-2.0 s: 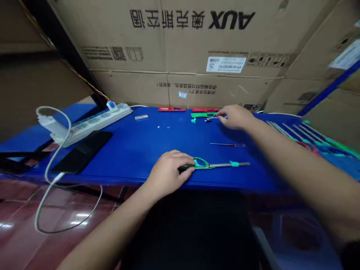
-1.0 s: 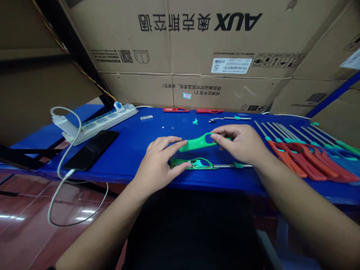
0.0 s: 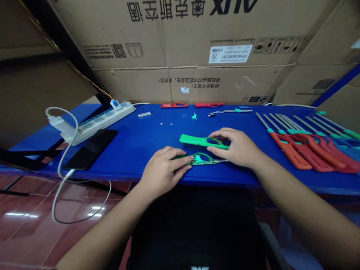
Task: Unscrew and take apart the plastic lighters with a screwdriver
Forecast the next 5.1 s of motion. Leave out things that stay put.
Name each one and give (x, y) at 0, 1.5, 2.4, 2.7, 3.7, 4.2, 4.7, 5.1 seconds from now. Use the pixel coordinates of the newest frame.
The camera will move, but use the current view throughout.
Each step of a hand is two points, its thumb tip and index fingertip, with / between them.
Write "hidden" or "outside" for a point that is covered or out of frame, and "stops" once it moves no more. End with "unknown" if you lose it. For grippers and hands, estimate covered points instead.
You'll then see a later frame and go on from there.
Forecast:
green long-neck lighter: (201, 159) (199, 160) (196, 161) (198, 160) (200, 165) (202, 167) (202, 164) (200, 161)
green lighter casing half: (201, 141) (191, 158) (190, 160) hidden hidden hidden hidden hidden
left hand: (190, 167)/(194, 159) (180, 168)/(183, 150) (185, 163)/(186, 159) (183, 164)/(192, 157) (194, 172)/(186, 168) (193, 170)/(186, 171) (192, 167)/(185, 170) (191, 165)/(190, 164)
right hand: (208, 148)/(208, 140) (200, 168)/(198, 154) (200, 167)/(195, 156) (216, 165)/(213, 156) (237, 169)/(231, 166) (212, 170)/(209, 169) (216, 165)/(213, 164) (216, 164)/(208, 158)

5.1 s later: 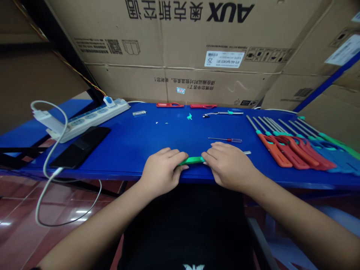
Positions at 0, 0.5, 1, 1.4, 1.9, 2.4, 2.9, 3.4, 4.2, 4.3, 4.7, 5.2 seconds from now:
green long-neck lighter: (195, 160) (201, 163) (178, 126) (191, 138) (189, 142) (187, 142) (187, 139) (189, 139) (179, 150) (176, 151) stops
left hand: (186, 164)/(185, 163) (198, 164)/(197, 164) (183, 117)/(180, 125) (187, 126)/(194, 132) (187, 135)/(186, 137) (189, 139)/(186, 155) (189, 153)/(189, 157) (194, 165)/(190, 174) (177, 155)/(179, 151) (177, 155)/(177, 152) (175, 155)/(174, 155) (177, 145)/(178, 143)
right hand: (210, 162)/(202, 157) (214, 167)/(204, 162) (217, 154)/(218, 140) (190, 163)/(194, 140) (193, 158)/(185, 140) (190, 151)/(186, 142) (191, 151)/(188, 142) (191, 150)/(190, 134) (180, 136)/(178, 135) (177, 127)/(175, 127) (163, 126)/(166, 124) (185, 141)/(183, 139)

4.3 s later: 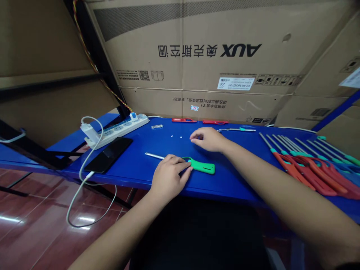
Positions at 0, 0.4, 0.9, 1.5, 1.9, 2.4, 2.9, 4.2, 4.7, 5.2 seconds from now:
green long-neck lighter: (191, 164) (189, 165) (191, 165) (190, 165) (190, 165) (186, 168) stops
tiny screw: hidden hidden (199, 152) (213, 162) (219, 166) (213, 169) (210, 167) hidden hidden hidden
left hand: (192, 168)/(192, 165) (191, 167)/(189, 167) (194, 158)/(194, 157) (217, 161)/(211, 167) (214, 170)/(214, 164) (210, 175)/(210, 169) stops
right hand: (192, 141)/(190, 141) (178, 139)/(180, 137) (201, 154)/(199, 153) (215, 166)/(214, 164) (221, 168)/(219, 170) (215, 174)/(213, 176) (211, 169)/(211, 171) (211, 172)/(211, 171) (212, 169)/(212, 167) (218, 175)/(210, 170)

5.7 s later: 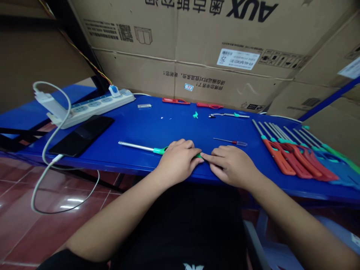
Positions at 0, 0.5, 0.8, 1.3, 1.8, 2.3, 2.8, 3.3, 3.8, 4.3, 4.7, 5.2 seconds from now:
small red-handled screwdriver: (232, 142) (234, 140) (235, 138) (223, 146) (218, 148) (209, 140) (208, 140) (209, 143) (209, 144) (209, 142) stops
right hand: (210, 162)/(201, 156) (233, 148)/(234, 142) (239, 145)/(241, 138) (233, 144)/(226, 146) (231, 146)/(219, 151) (211, 142)/(201, 142) (208, 141)/(211, 137) (207, 139)/(219, 135) (206, 137)/(215, 134) (210, 143)/(208, 134) (211, 144)/(207, 136) (211, 143)/(211, 143)

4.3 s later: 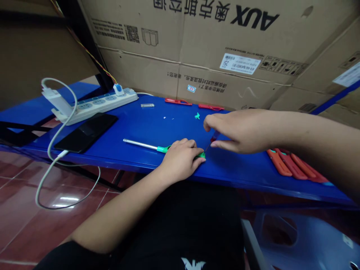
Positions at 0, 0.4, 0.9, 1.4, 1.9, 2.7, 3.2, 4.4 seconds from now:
green long-neck lighter: (180, 152) (179, 152) (180, 151) (180, 152) (180, 151) (181, 152) (184, 152) (239, 174)
small red-handled screwdriver: (211, 142) (211, 141) (211, 141) (209, 141) (213, 141) (208, 140) (228, 128) (220, 138)
left hand: (205, 159)/(203, 154) (205, 158)/(202, 154) (205, 159)/(203, 153) (205, 159)/(202, 153) (205, 159)/(202, 153) (205, 159)/(201, 155) (204, 158)/(208, 136) (198, 182)/(194, 187)
right hand: (212, 143)/(210, 134) (213, 144)/(209, 137) (214, 143)/(213, 143) (208, 139)/(210, 142) (217, 144)/(214, 143) (208, 144)/(211, 141) (229, 129)/(229, 127) (247, 182)/(230, 179)

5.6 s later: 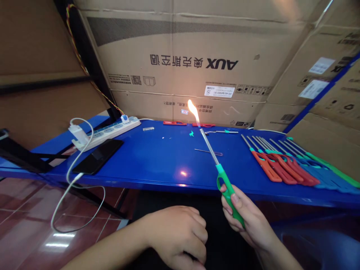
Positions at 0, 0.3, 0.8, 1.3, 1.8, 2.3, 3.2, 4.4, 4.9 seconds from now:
green long-neck lighter: (225, 183) (224, 184) (299, 149) (251, 158) (247, 156) (221, 165) (214, 152) (208, 152) (208, 161)
left hand: outside/(198, 266) outside/(199, 265) outside/(199, 263) (207, 257)/(199, 248) (216, 207)/(221, 207) (223, 177)/(220, 167) (222, 172)/(213, 149) (215, 163)/(207, 155) (213, 158)/(209, 158)
right hand: (230, 192)/(220, 190) (231, 193)/(216, 184) (297, 158)/(297, 146) (255, 166)/(253, 161) (255, 164)/(254, 163) (227, 171)/(226, 173) (217, 170)/(217, 164) (211, 175)/(214, 161) (210, 175)/(215, 154)

